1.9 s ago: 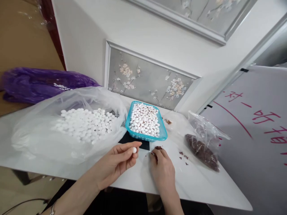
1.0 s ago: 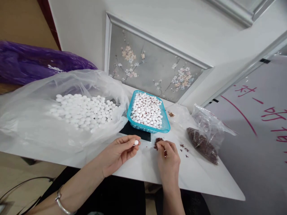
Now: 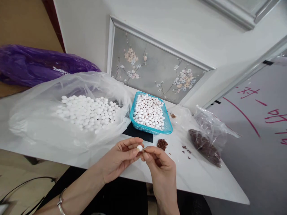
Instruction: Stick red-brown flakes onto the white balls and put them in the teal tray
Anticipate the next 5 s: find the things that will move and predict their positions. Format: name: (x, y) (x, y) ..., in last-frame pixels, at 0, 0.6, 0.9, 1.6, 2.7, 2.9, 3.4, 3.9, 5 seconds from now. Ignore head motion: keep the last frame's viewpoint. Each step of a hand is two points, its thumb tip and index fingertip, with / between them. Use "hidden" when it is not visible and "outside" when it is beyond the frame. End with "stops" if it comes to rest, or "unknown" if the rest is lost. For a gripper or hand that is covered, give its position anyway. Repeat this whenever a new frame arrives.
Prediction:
left hand: (140, 150)/(141, 142) (137, 147)/(139, 144) (136, 145)/(138, 150) (137, 147)/(140, 149) (137, 148)/(138, 149) (137, 148)/(139, 148) (140, 147)/(142, 148) (139, 148)/(141, 144) (143, 148)/(146, 146)
right hand: (144, 154)/(143, 152) (144, 154)/(142, 157) (142, 153)/(142, 155) (141, 153)/(140, 157) (140, 152)/(139, 156) (140, 151)/(139, 154) (140, 150)/(140, 152) (148, 154)/(145, 158) (163, 151)/(158, 152)

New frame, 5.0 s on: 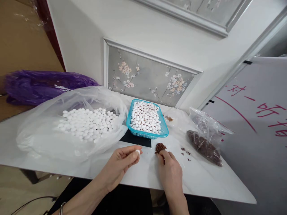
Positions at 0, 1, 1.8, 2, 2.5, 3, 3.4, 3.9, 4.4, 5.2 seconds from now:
left hand: (139, 153)/(142, 151) (97, 129)/(104, 129) (140, 155)/(142, 152) (138, 154)/(139, 151) (136, 155)/(139, 153) (134, 152)/(139, 153) (134, 151)/(136, 157) (135, 151)/(137, 158) (135, 152)/(137, 158) (134, 149)/(137, 155)
right hand: (161, 155)/(157, 156) (163, 157)/(160, 156) (151, 159)/(149, 157) (151, 160)/(150, 159) (144, 161)/(142, 161) (143, 159)/(141, 162) (142, 158)/(140, 162) (141, 159)/(139, 161) (139, 158)/(137, 162) (144, 158)/(145, 153)

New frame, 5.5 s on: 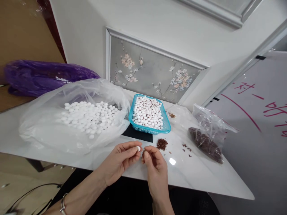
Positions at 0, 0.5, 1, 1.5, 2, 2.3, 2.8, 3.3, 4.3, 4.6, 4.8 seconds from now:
small white ball: hidden hidden hidden hidden hidden (120, 128) (137, 146) (138, 148) stops
left hand: (139, 149)/(141, 146) (139, 150)/(143, 146) (139, 149)/(142, 148) (152, 117)/(147, 104) (100, 127)/(106, 126) (121, 132)/(122, 126) (137, 146)/(139, 142) (137, 148)/(140, 145) (138, 147)/(139, 152) (139, 150)/(141, 149) (138, 148)/(140, 149)
right hand: (146, 152)/(144, 150) (146, 152)/(143, 150) (155, 153)/(153, 150) (165, 150)/(163, 151) (166, 151)/(166, 149) (152, 153)/(153, 150) (155, 152)/(152, 149) (150, 155)/(148, 153) (147, 156)/(145, 158) (150, 156)/(149, 159) (147, 156)/(144, 156)

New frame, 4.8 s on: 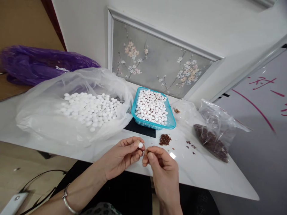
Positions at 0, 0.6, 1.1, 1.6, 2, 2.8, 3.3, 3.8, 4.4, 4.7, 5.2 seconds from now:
left hand: (140, 144)/(142, 144) (139, 142)/(140, 150) (140, 144)/(140, 146) (141, 148)/(141, 147) (140, 140)/(142, 143) (143, 144)/(145, 144) (143, 144)/(145, 142) (154, 109)/(160, 105) (96, 122)/(105, 121) (104, 113)/(109, 111) (144, 143)/(145, 149)
right hand: (150, 152)/(146, 151) (147, 151)/(145, 155) (144, 152)/(142, 156) (144, 149)/(145, 152) (150, 145)/(150, 143) (165, 150)/(162, 149) (166, 145)/(160, 145) (168, 147)/(165, 144) (167, 146)/(166, 146) (167, 147)/(165, 146) (151, 152)/(148, 153)

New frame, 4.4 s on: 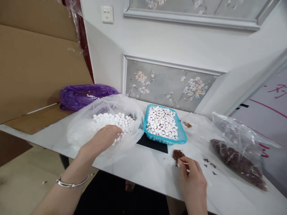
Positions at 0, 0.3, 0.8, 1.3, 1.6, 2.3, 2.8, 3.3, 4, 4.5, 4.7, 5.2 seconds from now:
small white ball: hidden hidden (156, 159) (155, 157) (155, 157) (154, 156) (152, 153) (153, 155) (157, 159) stops
left hand: (118, 135)/(124, 134) (124, 127)/(127, 126) (156, 154)/(158, 160) (156, 154)/(156, 159) (156, 154)/(156, 157) (155, 154)/(153, 158) (153, 151)/(152, 156) (154, 156)/(155, 153) (159, 162)/(161, 156) (157, 161)/(160, 156) (157, 161)/(161, 159) (158, 162)/(161, 155)
right hand: (182, 161)/(180, 161) (181, 162)/(180, 160) (163, 163)/(161, 164) (161, 162)/(158, 166) (163, 162)/(159, 166) (161, 161)/(155, 163) (158, 158)/(153, 160) (164, 161)/(160, 160) (163, 166)/(159, 159) (164, 168)/(160, 162) (182, 163)/(178, 160) (181, 162)/(177, 162)

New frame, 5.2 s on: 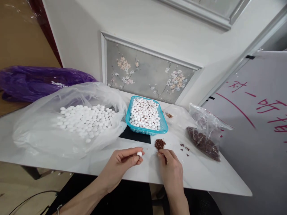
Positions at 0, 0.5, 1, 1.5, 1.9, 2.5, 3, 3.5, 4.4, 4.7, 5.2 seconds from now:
small white ball: hidden hidden hidden hidden hidden hidden hidden (120, 139) (131, 148) (130, 148) (128, 147)
left hand: (140, 157)/(143, 150) (139, 153)/(143, 149) (141, 156)/(144, 149) (144, 163)/(144, 158) (150, 129)/(146, 112) (93, 131)/(106, 129) (101, 121)/(105, 117) (119, 141)/(122, 134) (131, 145)/(134, 147) (130, 145)/(131, 149) (127, 141)/(130, 149)
right hand: (162, 153)/(158, 153) (157, 153)/(154, 154) (153, 154)/(150, 153) (151, 154)/(148, 153) (151, 156)/(149, 156) (151, 158)/(148, 155) (151, 157)/(148, 155) (152, 156)/(149, 155) (138, 151)/(137, 155) (137, 151)/(137, 154) (134, 150)/(133, 156)

